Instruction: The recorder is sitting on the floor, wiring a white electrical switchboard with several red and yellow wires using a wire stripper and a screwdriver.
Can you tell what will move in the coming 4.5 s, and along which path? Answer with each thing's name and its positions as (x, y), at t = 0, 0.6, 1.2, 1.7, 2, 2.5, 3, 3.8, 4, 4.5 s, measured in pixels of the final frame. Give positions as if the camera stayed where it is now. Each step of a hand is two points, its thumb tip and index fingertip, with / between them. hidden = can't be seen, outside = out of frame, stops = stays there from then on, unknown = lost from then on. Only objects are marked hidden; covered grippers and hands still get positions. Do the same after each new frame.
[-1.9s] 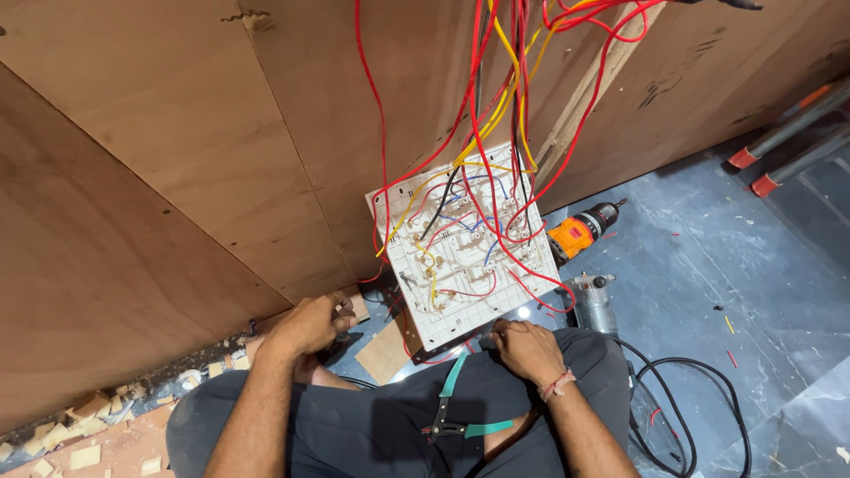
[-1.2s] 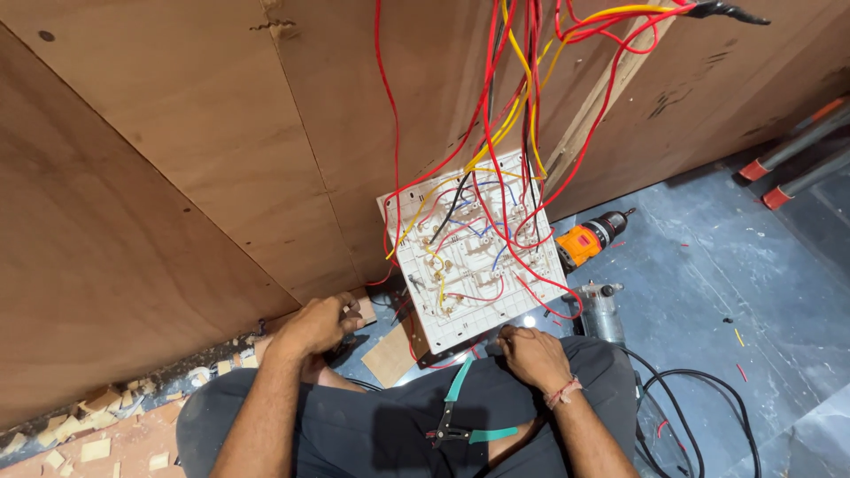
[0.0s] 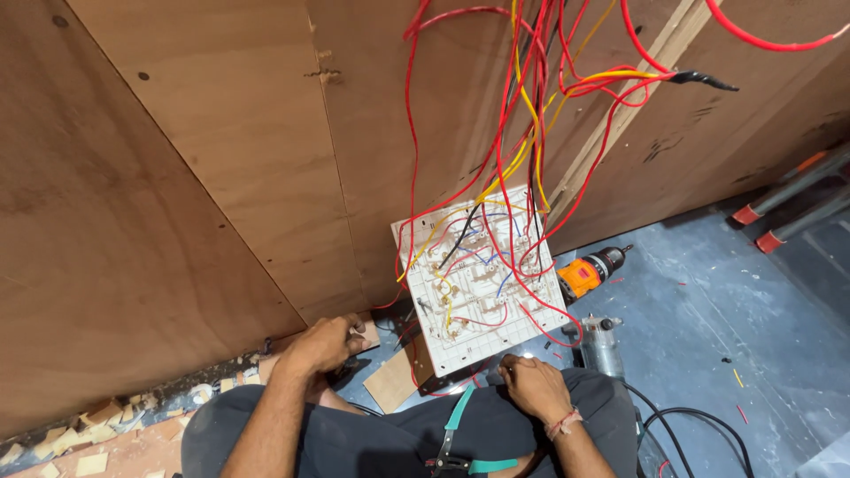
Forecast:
red-handled pliers: hidden hidden hidden hidden hidden hidden hidden hidden (699, 471) (555, 427)
right hand: (503, 369)/(507, 371) (500, 369)/(505, 370) (503, 370)/(504, 369) (502, 371)/(505, 371) (501, 368)/(503, 367) (532, 386)/(531, 388) outside (758, 437)/(738, 420) (662, 471)/(666, 444) (537, 468)/(556, 440)

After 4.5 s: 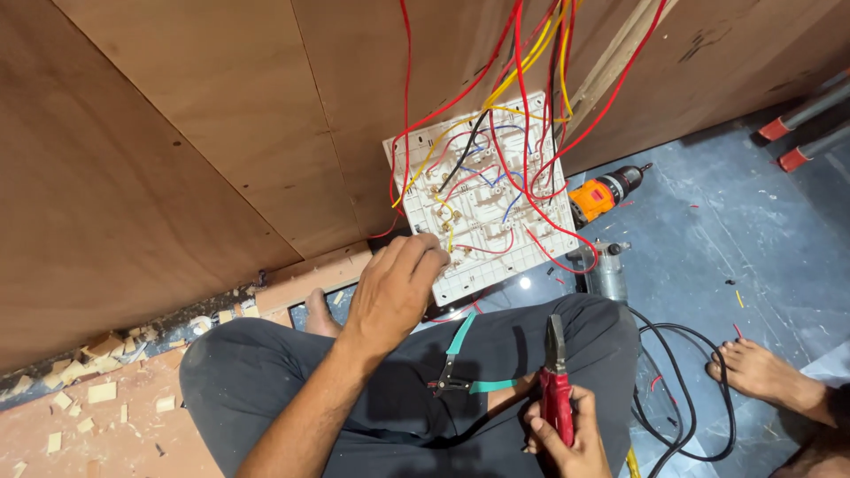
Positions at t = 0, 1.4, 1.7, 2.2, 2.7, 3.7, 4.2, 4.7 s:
red-handled pliers: (556, 381) (531, 377) (513, 375) (501, 374) (502, 373) (521, 360) (527, 321) (531, 309)
short yellow wire: (449, 240) (449, 242) (460, 247) (466, 242) (468, 244) (473, 249) (465, 247) (453, 252)
left hand: (432, 280)/(442, 258) (441, 274)/(436, 258) (439, 273)/(437, 263) (444, 281)/(453, 259) (439, 281)/(451, 263) (447, 272)/(448, 266) (450, 271)/(449, 267) (443, 270)/(446, 266)
right hand: (536, 421)/(556, 394) (519, 419)/(538, 390) (509, 415)/(532, 389) (498, 411)/(519, 386) (499, 412)/(520, 385) (519, 404)/(518, 379) (545, 366)/(544, 325) (563, 343)/(561, 313)

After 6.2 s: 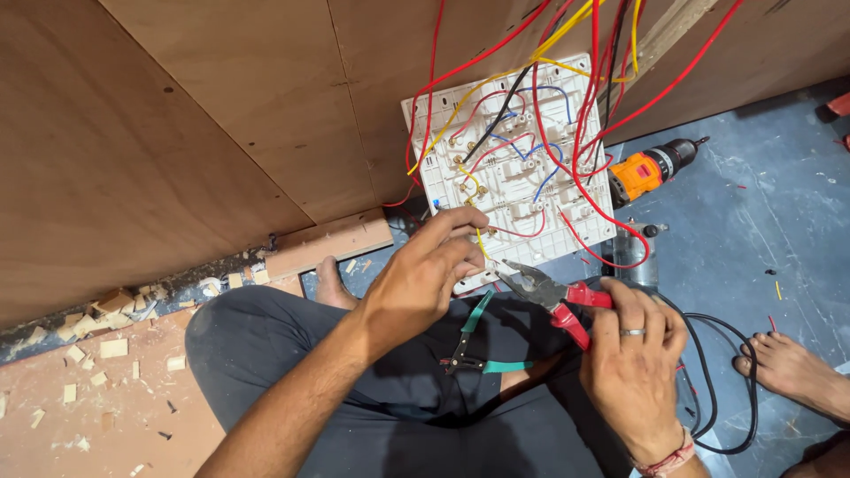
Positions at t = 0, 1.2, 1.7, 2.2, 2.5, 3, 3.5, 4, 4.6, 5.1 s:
red-handled pliers: (560, 300) (555, 304) (552, 308) (557, 307) (558, 302) (553, 296) (549, 315) (548, 349) (564, 337) (557, 312)
white switchboard: (510, 173) (510, 173) (510, 173) (510, 173) (510, 173) (510, 173) (510, 173) (508, 182) (500, 185) (498, 185)
short yellow wire: (481, 246) (485, 246) (487, 244) (490, 242) (487, 242) (485, 243) (485, 245) (495, 264) (488, 260) (486, 262)
left hand: (472, 268)/(475, 261) (468, 273)/(473, 259) (482, 280)/(483, 258) (475, 266)/(479, 256) (470, 264)/(476, 254) (469, 264)/(474, 253) (468, 262)/(477, 248) (469, 268)/(495, 251) (468, 261)/(485, 247) (467, 261)/(482, 249)
right hand: (598, 332)/(597, 308) (589, 348)/(586, 317) (580, 362)/(574, 330) (586, 369)/(564, 330) (586, 356)/(576, 312) (590, 341)/(580, 302) (583, 375)/(564, 349) (603, 411)/(585, 410) (584, 382)/(584, 340) (591, 349)/(595, 324)

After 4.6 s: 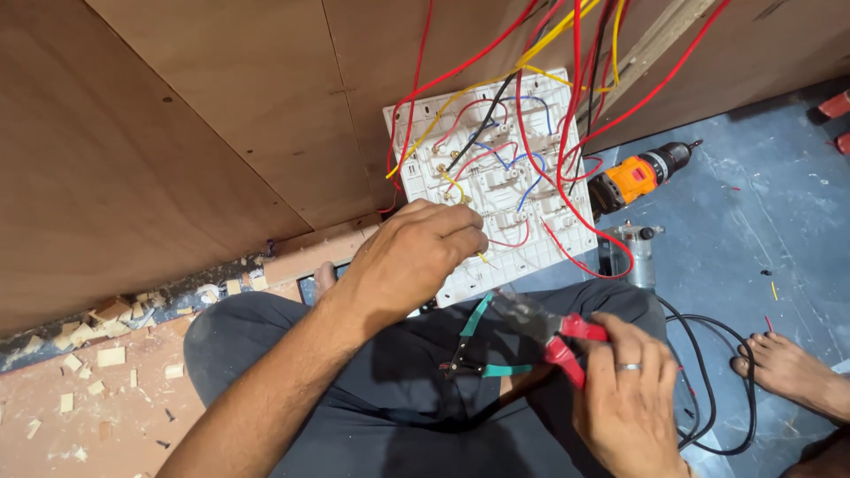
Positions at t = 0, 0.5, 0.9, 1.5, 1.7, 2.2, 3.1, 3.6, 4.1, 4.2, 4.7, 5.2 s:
red-handled pliers: (558, 335) (550, 312) (546, 312) (548, 311) (547, 314) (561, 335) (540, 345) (547, 310) (540, 340) (554, 329) (545, 328) (552, 315)
right hand: (578, 379)/(578, 337) (585, 346)/(588, 322) (580, 357)/(579, 321) (585, 345)/(586, 323) (583, 363)/(576, 336) (576, 387)/(569, 341) (564, 395)/(557, 341) (580, 339)/(584, 318) (567, 394)/(559, 342) (566, 383)/(564, 331) (571, 362)/(573, 334) (577, 350)/(581, 320)

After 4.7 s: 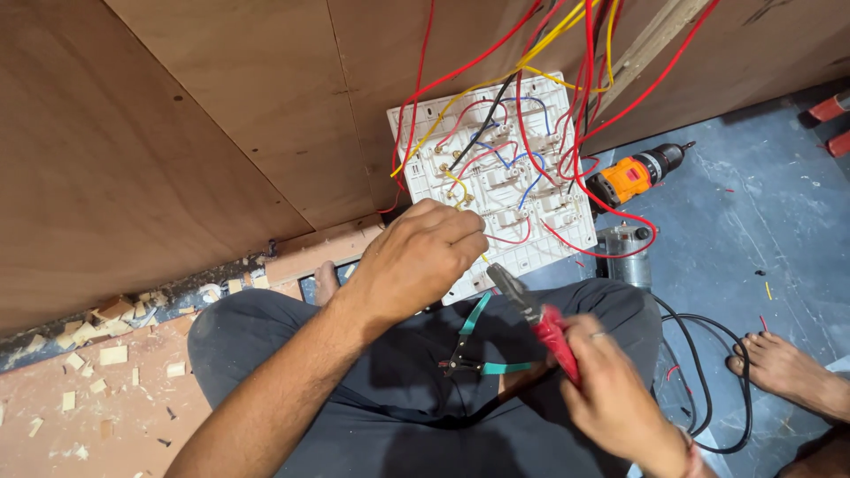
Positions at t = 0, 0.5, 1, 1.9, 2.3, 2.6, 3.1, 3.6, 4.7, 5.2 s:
red-handled pliers: (546, 325) (554, 311) (532, 343) (530, 346) (446, 402) (445, 394) (455, 357) stops
short yellow wire: (485, 258) (483, 257) (485, 258) (481, 259) (482, 236) (476, 227) (468, 234) (459, 226) (466, 250) (461, 255)
long red wire: (647, 223) (647, 223) (647, 223) (647, 223) (647, 223) (647, 223) (647, 223) (647, 223) (652, 227) (602, 217)
left hand: (465, 257)/(476, 245) (464, 255)/(477, 244) (465, 256)/(477, 245) (464, 260)/(476, 247) (463, 246)/(479, 229) (463, 233)/(466, 220) (452, 237)/(458, 229) (440, 231)/(447, 224) (443, 256)/(459, 243) (442, 250)/(447, 247)
right hand: (571, 361)/(573, 332) (577, 348)/(581, 318) (565, 403)/(536, 356) (559, 418)/(537, 397) (489, 437)/(469, 401) (458, 440)/(457, 398) (607, 339)/(605, 328) (597, 334)/(603, 317) (538, 296)/(542, 291) (504, 288)/(504, 281)

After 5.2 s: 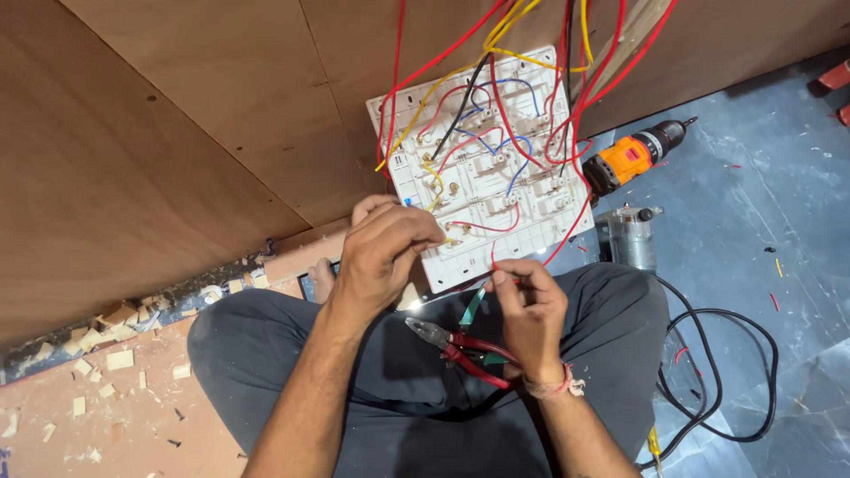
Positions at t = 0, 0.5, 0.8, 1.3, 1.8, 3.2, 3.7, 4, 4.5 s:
red-handled pliers: (457, 348) (457, 348) (457, 348) (457, 348) (457, 348) (506, 370) (584, 275) (574, 278) (560, 313)
long red wire: (587, 197) (603, 184) (600, 180) (597, 180) (637, 205) (617, 196) stops
left hand: (429, 237)/(433, 234) (416, 249)/(436, 232) (428, 251)/(439, 229) (428, 246)/(441, 225) (424, 239)/(437, 227) (442, 233)/(450, 227) (447, 240)/(455, 232) (448, 240)/(454, 233) (441, 243)/(458, 236)
right hand: (497, 274)/(497, 267) (498, 270)/(501, 263) (499, 270)/(502, 266) (496, 271)/(501, 265) (519, 293)/(520, 289) (516, 399)/(519, 380) (629, 298)/(620, 277) (617, 295)/(608, 278) (590, 364)/(565, 324)

